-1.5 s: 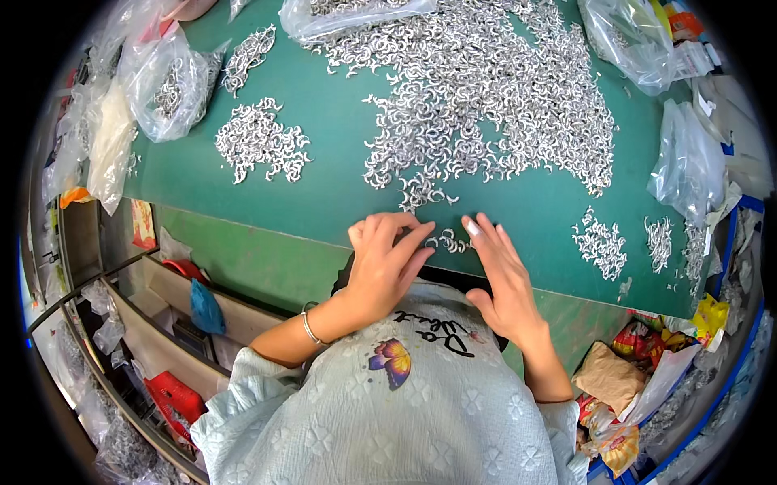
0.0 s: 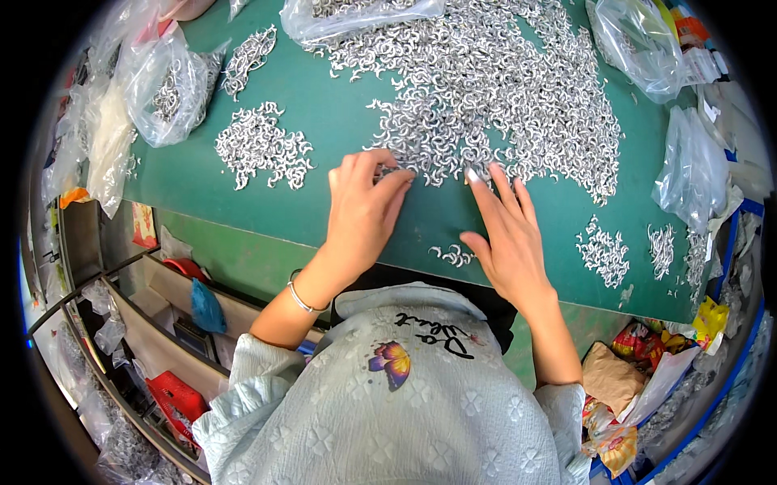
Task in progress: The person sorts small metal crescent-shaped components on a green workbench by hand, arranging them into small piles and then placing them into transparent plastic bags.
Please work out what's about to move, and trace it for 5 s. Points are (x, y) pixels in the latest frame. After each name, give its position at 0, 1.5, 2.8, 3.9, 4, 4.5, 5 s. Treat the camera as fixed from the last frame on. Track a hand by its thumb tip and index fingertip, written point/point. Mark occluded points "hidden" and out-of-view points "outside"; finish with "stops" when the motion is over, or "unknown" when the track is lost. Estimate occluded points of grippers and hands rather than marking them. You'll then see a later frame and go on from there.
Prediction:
left hand: (402, 191)/(412, 173) (463, 221)/(479, 198) (496, 260)/(514, 234) (498, 258)/(512, 240) (498, 258)/(512, 240) (494, 269)/(509, 250) (464, 320)/(476, 316)
right hand: (462, 235)/(474, 177) (501, 257)/(536, 201) (521, 272)/(556, 221) (522, 271)/(540, 230) (523, 274)/(544, 234) (514, 288)/(535, 246) (486, 296)/(503, 245)

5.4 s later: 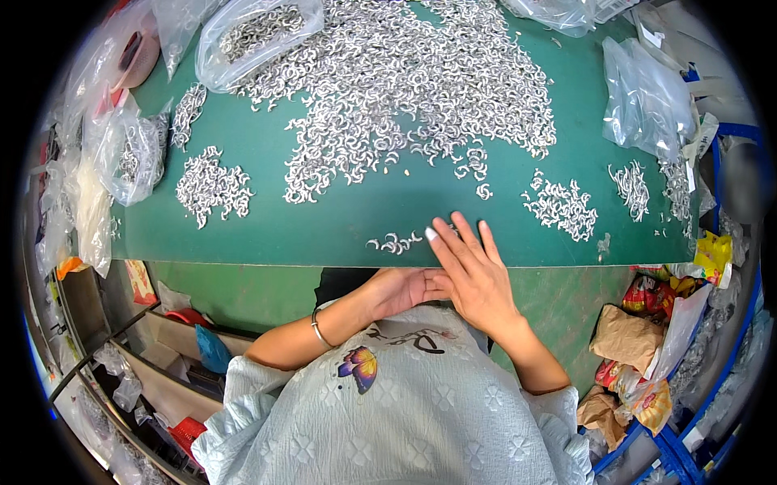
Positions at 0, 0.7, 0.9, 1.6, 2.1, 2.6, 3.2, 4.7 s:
few metal crescent pieces: (480, 213) (538, 193) hidden hidden hidden hidden hidden hidden
loose group of metal crescent pieces: (474, 166) (474, 166) (474, 166) (461, 184) (460, 203) (457, 211) (454, 213) (460, 220)
left hand: (431, 255)/(456, 265) (436, 259)/(459, 272) (439, 264)/(461, 274) (411, 254)/(430, 239) (406, 244)/(445, 216) (405, 240)/(433, 212) (399, 242)/(432, 220) (400, 234)/(419, 210)
right hand: (433, 285)/(433, 237) (492, 251)/(524, 201) (491, 230)/(518, 181) (451, 272)/(464, 208) (464, 253)/(489, 189) (467, 257)/(480, 200) (466, 258)/(474, 214) (435, 293)/(445, 238)

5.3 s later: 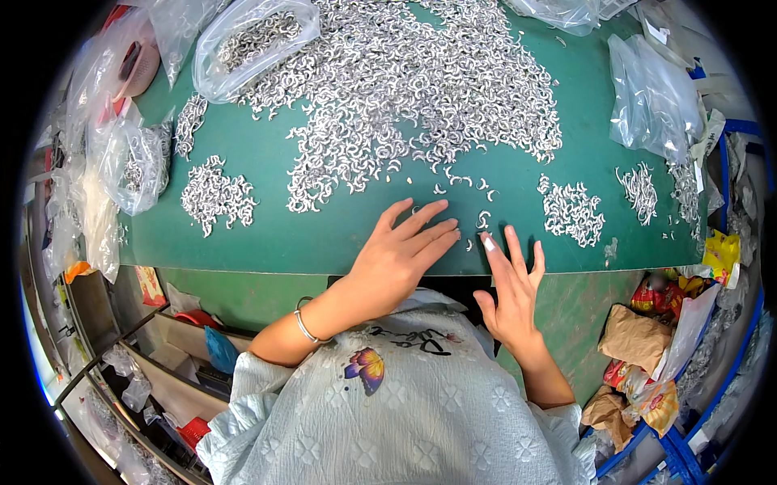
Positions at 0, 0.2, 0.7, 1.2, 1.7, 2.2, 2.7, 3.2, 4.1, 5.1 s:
loose group of metal crescent pieces: (480, 227) (482, 225) (482, 219) (470, 221) (456, 224) (446, 219) (446, 219) (436, 226) (454, 238) (457, 236)
left hand: (427, 260)/(452, 230) (433, 268)/(455, 238) (430, 260)/(455, 238) (436, 262)/(465, 236) (410, 243)/(439, 212) (402, 223)/(421, 191) (412, 228)/(417, 208) (417, 226)/(433, 201) (453, 218)/(460, 207) (441, 257)/(456, 243)
right hand: (466, 291)/(485, 245) (451, 297)/(469, 245) (484, 280)/(505, 236) (475, 242)/(493, 193) (458, 260)/(470, 202) (449, 255)/(466, 189) (456, 277)/(468, 215) (443, 293)/(459, 228) (485, 260)/(503, 212) (478, 268)/(498, 212)

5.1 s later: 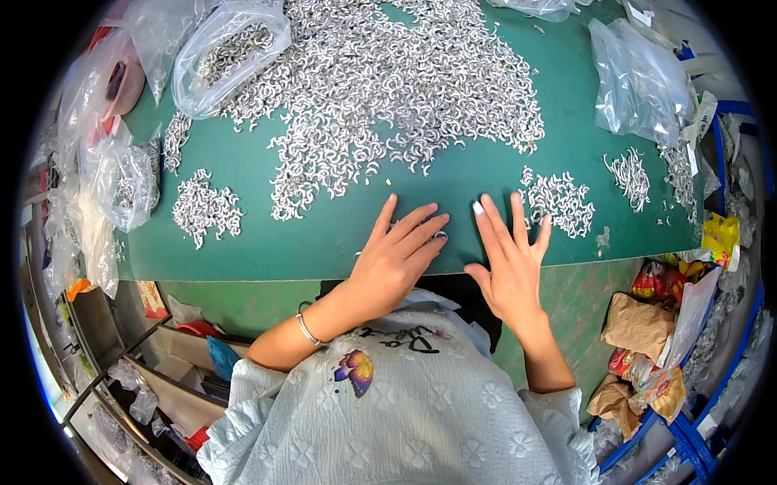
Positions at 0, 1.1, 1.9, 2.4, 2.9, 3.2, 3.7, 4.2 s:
small cluster of metal crescent pieces: hidden (385, 254) (296, 242) (256, 237) (260, 234) (260, 234) (258, 219) (244, 216)
left hand: (426, 257)/(440, 242) (368, 244)/(417, 250) (366, 242)/(406, 247) (361, 259)/(390, 272) (252, 232)/(259, 221) (246, 225)/(240, 206) (301, 251)/(291, 234) (259, 234)/(244, 220)
right hand: (466, 265)/(482, 208) (397, 281)/(385, 215) (316, 278)/(285, 239) (266, 234)/(236, 202) (332, 204)/(298, 170) (328, 221)/(294, 191) (327, 218)/(298, 189) (296, 231)/(269, 198)

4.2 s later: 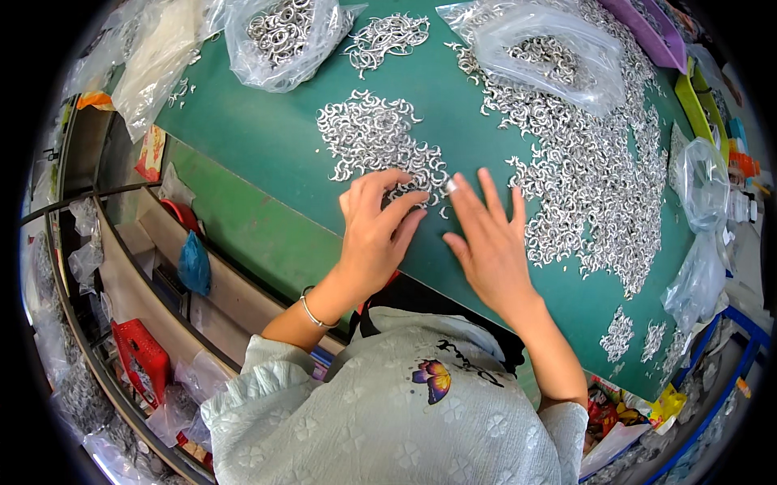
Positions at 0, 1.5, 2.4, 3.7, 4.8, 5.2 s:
left hand: (414, 215)/(421, 196) (512, 234)/(534, 208) (529, 258)/(553, 240) (542, 221)/(571, 194) (518, 271)/(538, 237) (519, 253)/(540, 236)
right hand: (452, 239)/(457, 194) (547, 271)/(560, 244) (545, 261)/(561, 239) (583, 241)/(600, 219) (534, 277)/(571, 251) (545, 269)/(566, 251)

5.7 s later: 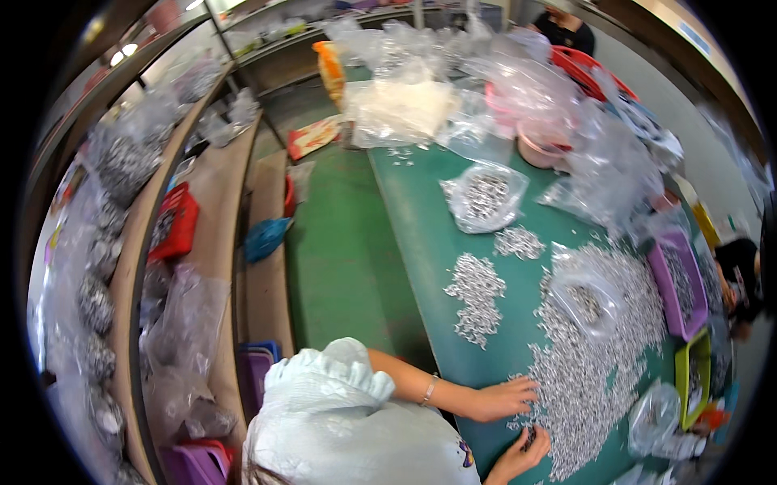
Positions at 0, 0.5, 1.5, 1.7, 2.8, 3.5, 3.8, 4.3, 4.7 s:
handful of metal crescent pieces: (527, 427) (528, 421) (525, 425) (527, 425) (543, 413) stops
left hand: (508, 414)/(524, 411) (511, 419)/(528, 413) (505, 421)/(523, 416) (506, 424)/(523, 418) (528, 409)/(553, 396) (517, 431)/(549, 405) (513, 432)/(549, 408) (513, 425)/(549, 408) (515, 424)/(549, 407)
right hand: (525, 429)/(536, 427) (538, 428)/(542, 426) (512, 428)/(534, 423) (512, 427)/(534, 423) (523, 412)/(563, 406) (526, 411)/(559, 406) stops

